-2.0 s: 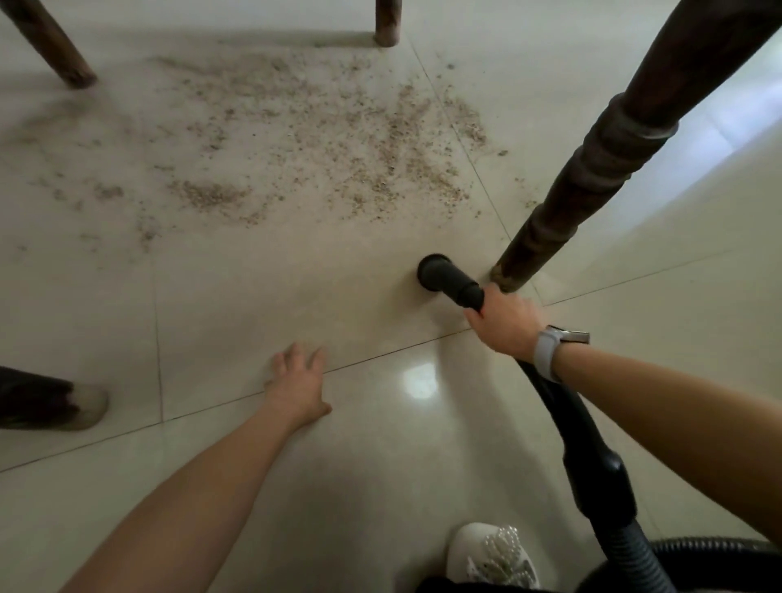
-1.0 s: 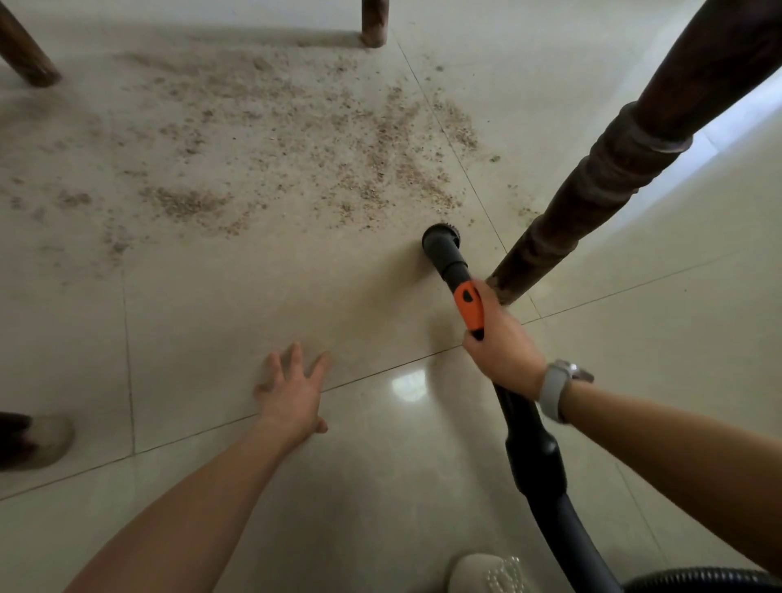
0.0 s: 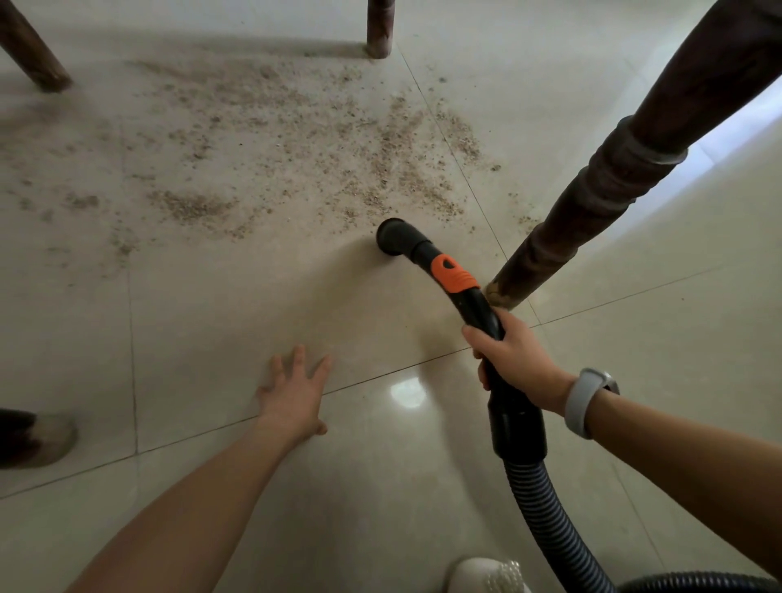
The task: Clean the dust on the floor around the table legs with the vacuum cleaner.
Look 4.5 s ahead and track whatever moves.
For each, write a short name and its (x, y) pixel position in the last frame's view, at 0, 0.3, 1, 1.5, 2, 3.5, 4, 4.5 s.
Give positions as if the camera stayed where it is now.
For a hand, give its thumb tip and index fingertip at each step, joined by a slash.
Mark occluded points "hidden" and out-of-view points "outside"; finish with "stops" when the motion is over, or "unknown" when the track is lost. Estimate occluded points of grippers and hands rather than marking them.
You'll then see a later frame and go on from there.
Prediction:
black and orange vacuum hose wand: (490, 333) (466, 321) (436, 308) (487, 341) (530, 331) (508, 286) (501, 293) (496, 299)
right hand: (460, 330)/(464, 321) (436, 315)/(442, 315) (404, 295)/(415, 304) (456, 329)/(471, 328) (505, 312)/(513, 327) (486, 272)/(490, 288) (477, 282)/(481, 299) (478, 284)/(478, 303)

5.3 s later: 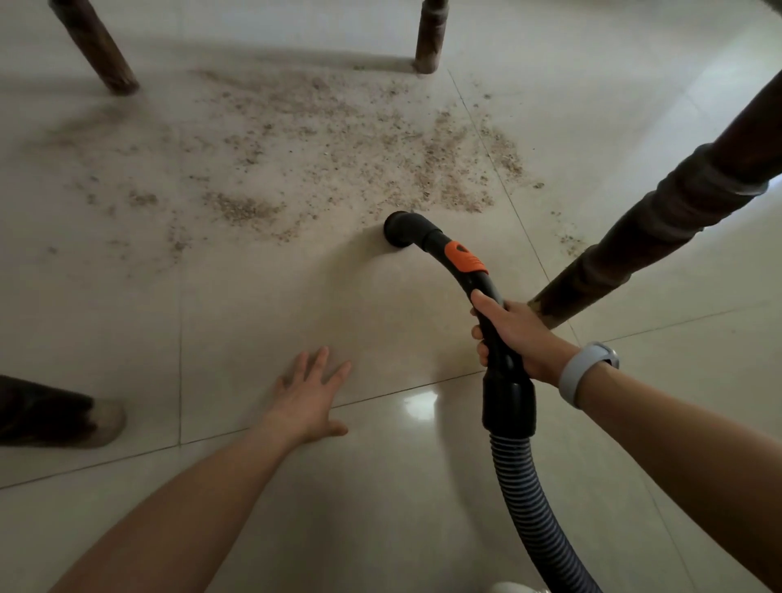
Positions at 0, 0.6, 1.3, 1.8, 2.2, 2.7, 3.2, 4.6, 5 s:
black and orange vacuum hose wand: (490, 311) (421, 309) (328, 314) (322, 301) (261, 282) (241, 283) (244, 277) (231, 339) (241, 366)
left hand: (346, 424)/(346, 356) (273, 435)/(239, 371) (259, 449)/(220, 379) (256, 452)/(220, 379) (243, 459)/(219, 381) (240, 461)/(217, 382) (241, 459)/(216, 380) (236, 432)/(215, 380) (185, 329)/(203, 335)
right hand: (467, 295)/(469, 313) (396, 300)/(406, 317) (295, 310)/(309, 318) (291, 295)/(305, 309) (228, 279)/(246, 295) (205, 284)/(225, 296) (208, 281)/(230, 293) (196, 353)/(222, 341) (209, 391)/(232, 377)

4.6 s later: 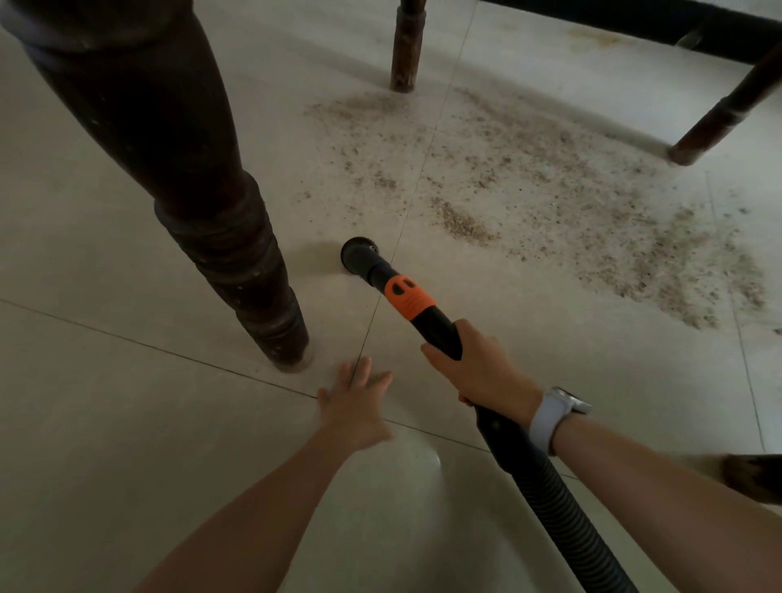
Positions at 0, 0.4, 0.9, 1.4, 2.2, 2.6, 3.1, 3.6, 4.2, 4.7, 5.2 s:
black and orange vacuum hose wand: (452, 347) (446, 375) (409, 348) (447, 332) (422, 326) (357, 261) (382, 276) (426, 295) (438, 294) (458, 308) (483, 324)
left hand: (392, 423)/(388, 364) (416, 318)/(417, 327) (374, 284)/(378, 290) (442, 280)/(428, 288) (416, 284)/(399, 293) (350, 223)/(329, 236) (376, 240)/(350, 245) (421, 259)/(393, 264) (435, 252)/(401, 258) (458, 270)/(429, 270) (486, 285)/(463, 285)
right hand: (421, 345)/(439, 343) (417, 384)/(435, 380) (432, 455)/(452, 413) (450, 427)/(477, 407) (426, 417)/(452, 400) (364, 332)/(397, 323) (388, 351)/(421, 343) (437, 372)/(466, 357) (438, 371)/(469, 362) (461, 386)/(492, 374) (480, 406)/(510, 394)

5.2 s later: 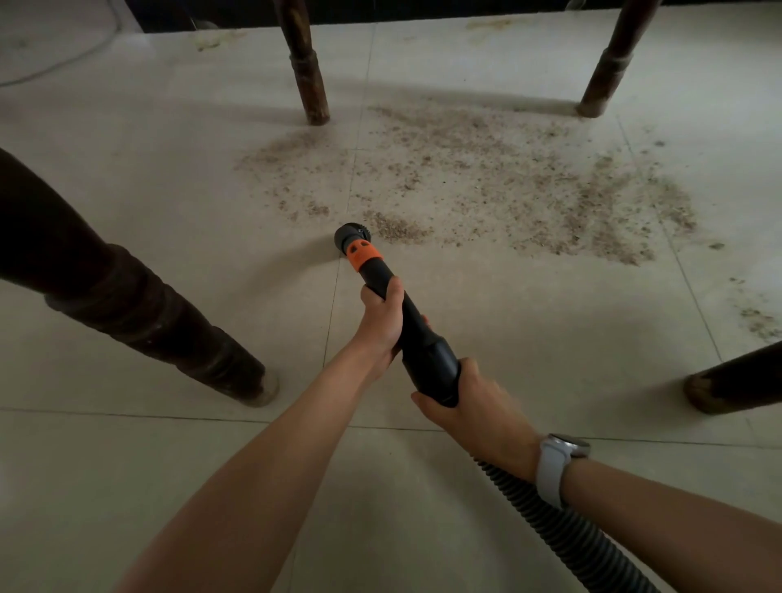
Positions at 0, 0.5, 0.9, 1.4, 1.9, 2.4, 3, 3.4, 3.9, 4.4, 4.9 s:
black and orange vacuum hose wand: (404, 315) (414, 315) (436, 309) (452, 317) (468, 316) (493, 323) (519, 330) (538, 330) (564, 333) (594, 344) (616, 347)
left hand: (399, 280)/(387, 284) (410, 276)/(393, 283) (433, 270)/(413, 279) (447, 277)/(426, 284) (463, 277)/(444, 283) (489, 283)/(468, 288) (518, 288)/(492, 292) (536, 289)/(508, 293) (563, 289)/(529, 293) (594, 300)/(562, 302) (620, 302)/(585, 304)
right hand: (410, 389)/(443, 372) (417, 386)/(448, 372) (438, 379)/(468, 370) (457, 386)/(485, 372) (473, 388)/(501, 374) (495, 397)/(524, 387) (524, 405)/(549, 394) (543, 407)/(570, 398) (571, 408)/(597, 403) (592, 420)/(623, 419) (612, 424)/(642, 422)

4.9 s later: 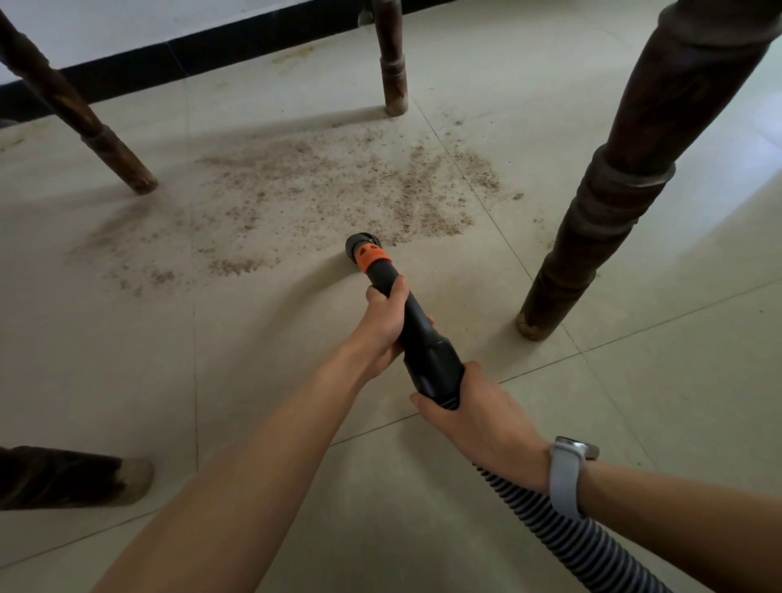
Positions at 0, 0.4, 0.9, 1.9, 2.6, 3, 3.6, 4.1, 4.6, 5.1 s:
black and orange vacuum hose wand: (412, 320) (427, 316) (443, 312) (497, 306) (509, 295) (483, 306) (433, 347) (389, 361) (221, 362) (121, 360)
left hand: (405, 280)/(393, 289) (421, 276)/(409, 284) (439, 273)/(426, 281) (497, 265)/(482, 270) (517, 259)/(493, 258) (492, 272)/(471, 268) (436, 309)/(415, 302) (391, 320)/(373, 320) (207, 328)/(199, 343) (108, 340)/(125, 345)
right hand: (411, 391)/(444, 378) (427, 386)/(462, 376) (439, 380)/(474, 373) (486, 371)/(525, 373) (491, 362)/(518, 362) (464, 379)/(490, 375) (421, 432)/(452, 422) (378, 449)/(415, 437) (233, 437)/(270, 406) (149, 412)/(187, 381)

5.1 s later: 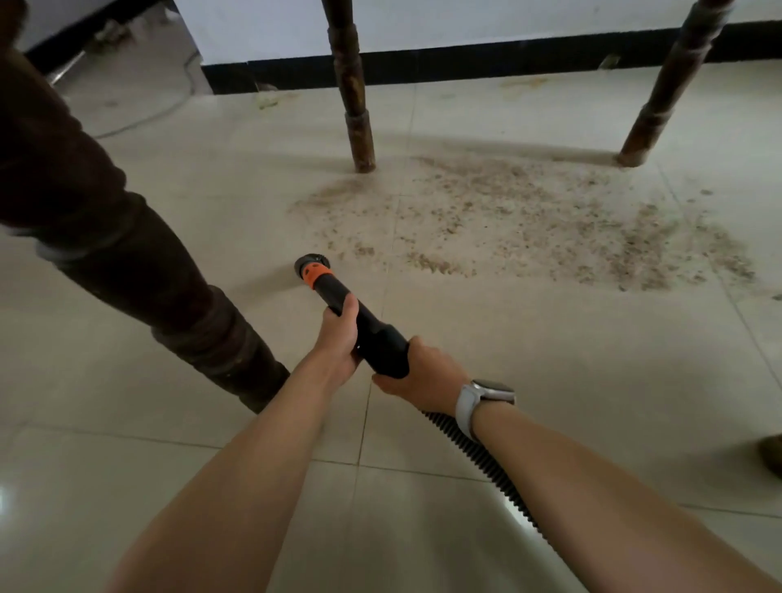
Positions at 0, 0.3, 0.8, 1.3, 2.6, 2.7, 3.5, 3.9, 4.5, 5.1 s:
black and orange vacuum hose wand: (356, 318) (360, 307) (402, 324) (435, 333) (484, 339) (489, 339) (559, 352) (599, 358) (658, 364) (723, 378)
left hand: (352, 296)/(350, 304) (353, 285)/(346, 294) (396, 305)/(385, 309) (430, 310)/(422, 313) (485, 316)/(470, 316) (489, 316)/(476, 317) (561, 326)/(537, 326) (600, 332)/(570, 331) (659, 339)/(629, 335) (729, 354)/(688, 346)
right hand: (374, 376)/(402, 360) (371, 363)/(400, 354) (415, 389)/(448, 379) (448, 400)/(483, 394) (492, 409)/(527, 406) (497, 410)/(532, 407) (565, 425)/(601, 430) (604, 434)/(645, 439) (662, 443)/(704, 450) (724, 462)/(760, 470)

